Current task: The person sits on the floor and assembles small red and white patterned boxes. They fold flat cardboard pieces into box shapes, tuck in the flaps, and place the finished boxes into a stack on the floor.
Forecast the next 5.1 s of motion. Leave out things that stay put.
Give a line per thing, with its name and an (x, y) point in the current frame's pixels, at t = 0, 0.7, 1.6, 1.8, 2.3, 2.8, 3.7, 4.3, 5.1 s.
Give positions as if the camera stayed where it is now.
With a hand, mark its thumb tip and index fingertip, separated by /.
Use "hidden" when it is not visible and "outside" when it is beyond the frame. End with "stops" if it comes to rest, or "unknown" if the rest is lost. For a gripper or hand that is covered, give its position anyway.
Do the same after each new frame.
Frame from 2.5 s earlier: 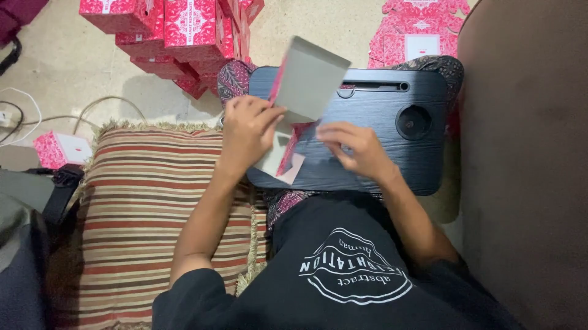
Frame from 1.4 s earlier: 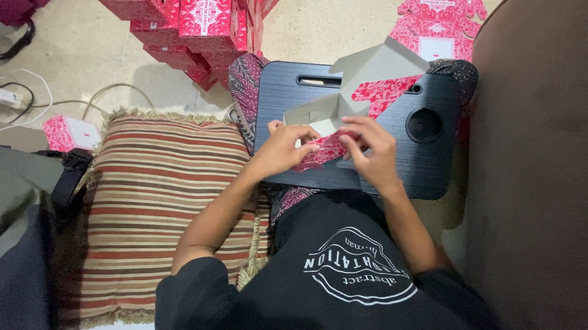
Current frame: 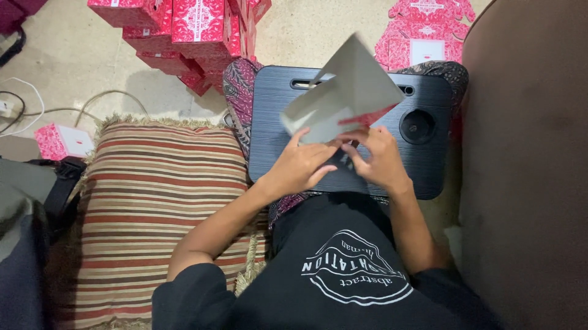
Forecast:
red and white patterned box: (338, 101) (338, 162) (335, 182) (336, 181) (332, 178) (331, 165) (334, 160) (334, 155) (333, 117)
left hand: (338, 167)/(338, 149) (314, 138)/(315, 115) (325, 166)/(327, 175) (334, 175)/(333, 180) (315, 149)/(322, 143) (306, 146)/(302, 125) (307, 136)/(308, 126) (312, 140)/(312, 126) (314, 146)/(318, 138)
right hand: (338, 146)/(338, 137) (358, 171)/(363, 161) (363, 165)/(359, 164) (340, 171)/(351, 170) (356, 157)/(355, 160) (364, 141)/(375, 149) (366, 136)/(372, 150) (359, 138)/(375, 123) (347, 146)/(347, 129)

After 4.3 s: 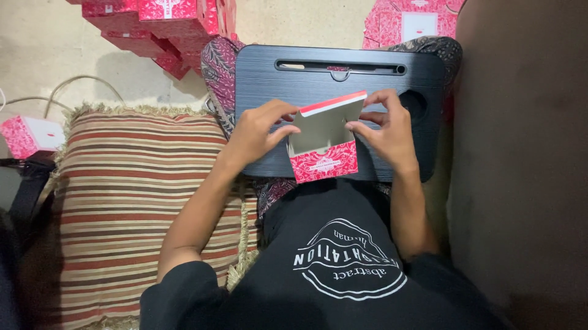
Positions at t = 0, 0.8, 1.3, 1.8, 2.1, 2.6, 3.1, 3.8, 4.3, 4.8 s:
red and white patterned box: (324, 142) (322, 100) (317, 101) (323, 111) (298, 76) outside outside stops
flat red and white cardboard box blank: (417, 18) (417, 18) (417, 18) (417, 18) (417, 18) (417, 18) (417, 18) outside outside outside
left hand: (300, 127)/(300, 111) (303, 132)/(307, 124) (302, 131)/(298, 119) (301, 152)/(304, 94) (287, 116)/(277, 55) outside (320, 20)/outside (322, 18)/(314, 17) stops
right hand: (350, 123)/(368, 105) (338, 132)/(338, 114) (330, 134)/(326, 118) (341, 117)/(347, 82) (356, 112)/(352, 85) (364, 106)/(354, 90) (434, 62)/(436, 45) (380, 28)/(395, 26) (385, 21)/(393, 23) (383, 28)/(389, 32)

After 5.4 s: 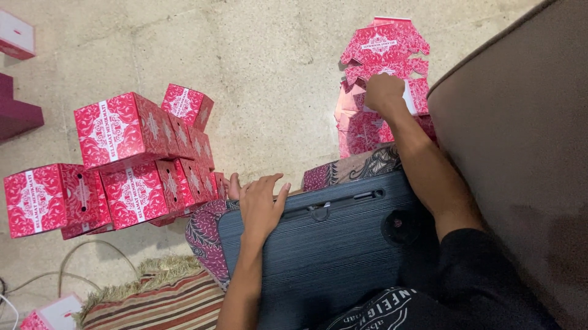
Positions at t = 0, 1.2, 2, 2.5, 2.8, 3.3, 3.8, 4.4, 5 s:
flat red and white cardboard box blank: (386, 78) (387, 278) outside (320, 315) (329, 310) (342, 300) (341, 300) (339, 290) (347, 329)
striped fringed cushion: (161, 301) (161, 301) (161, 301) outside outside outside outside stops
left hand: (290, 185)/(283, 176) (277, 256)/(275, 243) (262, 282)/(258, 255) outside/(221, 325) (208, 323)/(205, 317) outside (297, 292)/(272, 267) (314, 212)/(290, 183) (305, 287)/(317, 286)
right hand: (371, 98)/(376, 94) (466, 265)/(458, 261) outside outside/(328, 301) outside/(336, 296) (355, 325)/(344, 288) (367, 322)/(348, 285) (333, 325)/(320, 288) outside/(337, 298)

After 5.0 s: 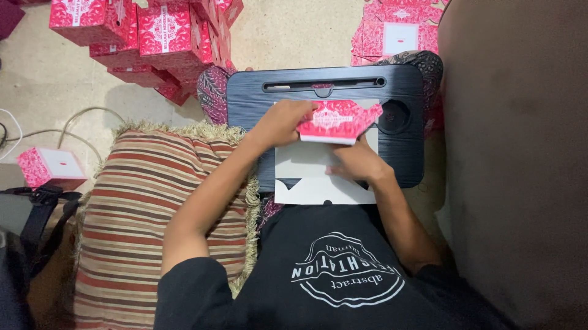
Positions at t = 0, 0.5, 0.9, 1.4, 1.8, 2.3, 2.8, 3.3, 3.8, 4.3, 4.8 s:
flat red and white cardboard box blank: (327, 151) (327, 152) (328, 151) (326, 137) (326, 134) (326, 139) (324, 138) (332, 142) (322, 119) (314, 111) (317, 104)
left hand: (298, 126)/(309, 118) (302, 153)/(318, 115) (306, 152)/(322, 117) (295, 104)/(307, 93) (296, 153)/(315, 137) (298, 168)/(310, 135) (303, 168)/(308, 144) (307, 120)/(309, 100) (339, 188)/(347, 137) (322, 170)/(337, 146) (321, 152)/(323, 119)
right hand: (323, 171)/(322, 143) (309, 140)/(314, 101) (337, 133)/(352, 98) (317, 175)/(318, 166) (313, 190)/(323, 171) (301, 128)/(304, 96) (332, 118)/(347, 91) (398, 134)/(396, 108) (349, 195)/(333, 149) (344, 161)/(344, 154) (325, 147)/(324, 110)

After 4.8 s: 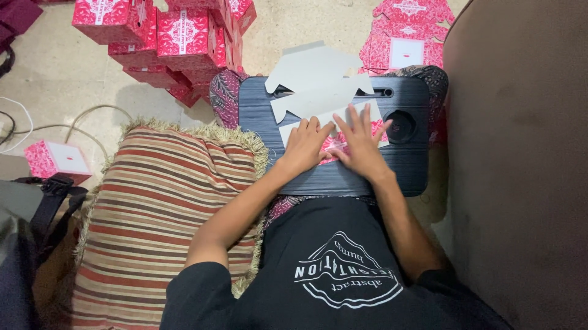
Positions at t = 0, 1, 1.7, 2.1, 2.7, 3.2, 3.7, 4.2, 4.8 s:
flat red and white cardboard box blank: (326, 110) (317, 130) (335, 124) (346, 141) (307, 148) (310, 145) (310, 146) (313, 149) (316, 143)
left hand: (328, 157)/(331, 124) (350, 208)/(360, 184) (299, 123)/(278, 83) (280, 125)/(276, 83) (310, 150)/(317, 111) (322, 144)/(329, 97) (317, 110)/(317, 103) (320, 149)/(323, 135) (301, 135)/(307, 84)
right hand: (332, 152)/(333, 116) (374, 145)/(375, 139) (395, 104)/(395, 101) (397, 111)/(391, 111) (347, 172)/(366, 125) (337, 163)/(362, 127) (328, 143)/(363, 106) (319, 138)/(323, 113) (329, 135)/(353, 109)

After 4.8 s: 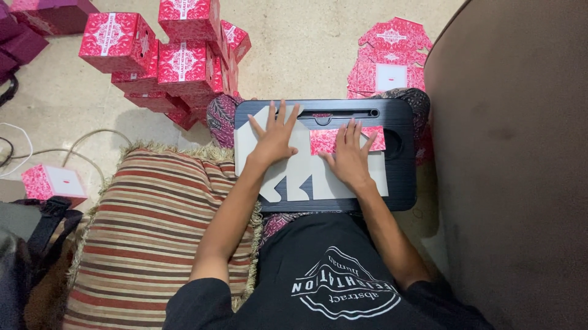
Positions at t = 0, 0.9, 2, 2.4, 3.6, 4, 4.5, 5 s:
flat red and white cardboard box blank: (308, 160) (326, 157) (353, 153) (353, 153) (344, 157) (348, 157) (346, 163) (339, 164)
left hand: (294, 152)/(298, 105) (297, 148)/(304, 144) (302, 168)/(305, 149) (310, 192)/(298, 147) (299, 173)/(295, 136) (294, 180)/(305, 149) (303, 188)/(312, 174) (319, 213)/(333, 173)
right hand: (320, 153)/(342, 127) (299, 158)/(303, 131) (312, 151)/(315, 119) (302, 168)/(300, 140) (323, 150)/(318, 128) (297, 181)/(305, 136) (311, 174)/(310, 141) (327, 152)/(319, 133)

